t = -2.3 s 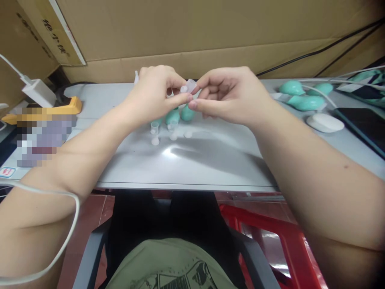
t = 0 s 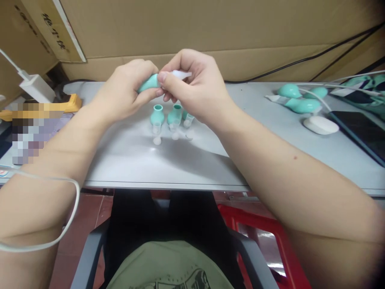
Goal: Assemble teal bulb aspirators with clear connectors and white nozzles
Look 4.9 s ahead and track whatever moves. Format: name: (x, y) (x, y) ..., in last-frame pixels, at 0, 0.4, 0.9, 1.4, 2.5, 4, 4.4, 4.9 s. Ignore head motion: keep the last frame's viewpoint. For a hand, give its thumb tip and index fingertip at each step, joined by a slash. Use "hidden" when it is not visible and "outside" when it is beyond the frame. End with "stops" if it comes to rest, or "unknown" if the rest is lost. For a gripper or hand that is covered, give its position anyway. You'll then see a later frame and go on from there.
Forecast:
teal bulb: (149, 83) (128, 68) (136, 106) stops
white nozzle: (179, 75) (184, 63) (179, 76) (172, 78) (148, 143) (135, 134) stops
clear connector: hidden (175, 61) (160, 86) (153, 88) (133, 84) (132, 119) stops
left hand: (160, 87)/(154, 89) (141, 64)/(139, 74) (140, 107)/(133, 103) (165, 102)/(160, 91) (144, 95)/(137, 86) (139, 72)/(135, 79) (125, 74)/(118, 78) (145, 84)/(137, 86)
right hand: (141, 69)/(165, 79) (160, 47)/(179, 62) (146, 79)/(170, 81) (138, 78)/(163, 84) (143, 124)/(137, 130) (197, 83)/(206, 88) (192, 90)/(201, 93) (197, 105)/(192, 103)

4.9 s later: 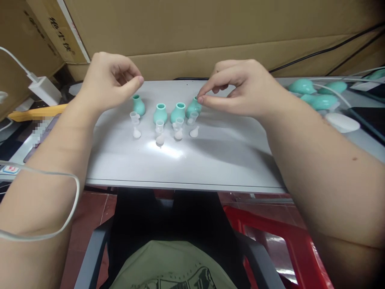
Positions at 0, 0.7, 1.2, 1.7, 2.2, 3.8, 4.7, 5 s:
clear connector: (192, 118) (191, 118) (182, 90) (176, 100) (175, 99) (172, 103) (193, 122) (193, 124)
left hand: (147, 83)/(139, 85) (165, 95)/(156, 93) (197, 103)/(190, 99) (178, 107)/(171, 114) (181, 106)/(174, 108) (189, 114)/(173, 109) (179, 92)/(170, 97) (181, 95)/(170, 102)
right hand: (201, 103)/(196, 101) (193, 116)/(195, 117) (175, 95)/(193, 93) (181, 96)/(186, 105) (183, 98)/(188, 106) (191, 116)/(210, 117) (194, 119)/(195, 123) (192, 128)/(194, 125)

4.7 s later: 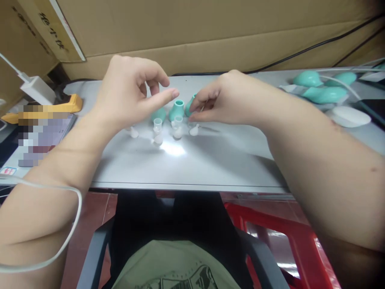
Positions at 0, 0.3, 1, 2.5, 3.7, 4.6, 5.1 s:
white nozzle: (194, 130) (194, 130) (189, 100) (187, 74) (189, 78) (188, 135) (191, 135)
left hand: (176, 87)/(168, 93) (179, 90)/(167, 98) (195, 108)/(188, 103) (188, 69)/(173, 82) (191, 70)/(181, 82) (183, 131)/(181, 136) (164, 103)/(173, 105)
right hand: (194, 116)/(195, 121) (192, 126)/(194, 123) (163, 92)/(193, 103) (183, 74)/(187, 78) (180, 85)/(195, 81) (206, 121)/(203, 124) (185, 131)/(179, 139)

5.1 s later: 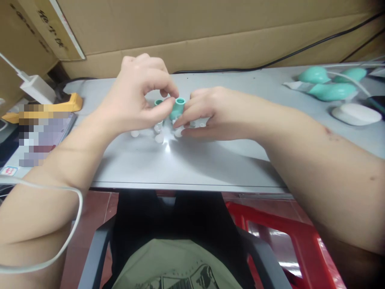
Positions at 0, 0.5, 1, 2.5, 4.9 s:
white nozzle: (177, 132) (180, 112) (185, 78) (183, 74) (174, 138)
left hand: (163, 101)/(172, 103) (190, 117)/(192, 110) (189, 68)/(179, 69) (179, 71)/(175, 68) (176, 131)/(183, 131)
right hand: (185, 129)/(178, 138) (181, 107)/(181, 112) (169, 75)/(190, 78) (170, 60)/(193, 76) (190, 123)/(189, 128)

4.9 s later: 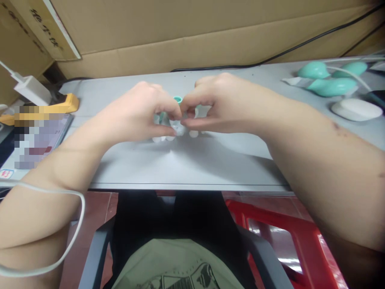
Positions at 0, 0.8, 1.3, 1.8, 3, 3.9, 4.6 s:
clear connector: (177, 127) (179, 91) (175, 84) (175, 88) (171, 95) (170, 104) (171, 119)
left hand: (173, 130)/(179, 129) (188, 99)/(182, 89) (205, 84)/(181, 83) (219, 69)/(180, 87) (187, 97)/(174, 97) (192, 109)/(172, 103) (178, 118)/(164, 117)
right hand: (187, 122)/(185, 126) (177, 93)/(179, 85) (178, 89)/(185, 97) (184, 91)/(189, 97) (170, 99)/(186, 97) (174, 113)/(186, 104) (185, 123)/(189, 131)

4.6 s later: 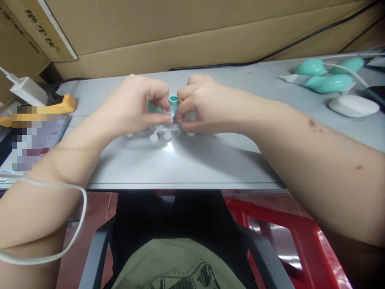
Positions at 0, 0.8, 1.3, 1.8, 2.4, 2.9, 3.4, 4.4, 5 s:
clear connector: (154, 124) (154, 124) (154, 124) (154, 124) (166, 103) (170, 97) (168, 98) (165, 101) (148, 117)
left hand: (175, 118)/(162, 117) (165, 119)/(163, 117) (143, 121)/(155, 123) (144, 124)/(151, 127) (175, 93)/(151, 100) (176, 80)/(174, 85) (189, 88)/(174, 91) (175, 85)/(169, 96) (160, 110)/(158, 110)
right hand: (184, 123)/(187, 130) (182, 111)/(188, 112) (184, 105)/(183, 114) (186, 104)/(184, 113) (168, 95)/(169, 105) (177, 90)/(177, 97) (173, 93)/(184, 95) (171, 96)/(182, 101) (169, 111)/(176, 111)

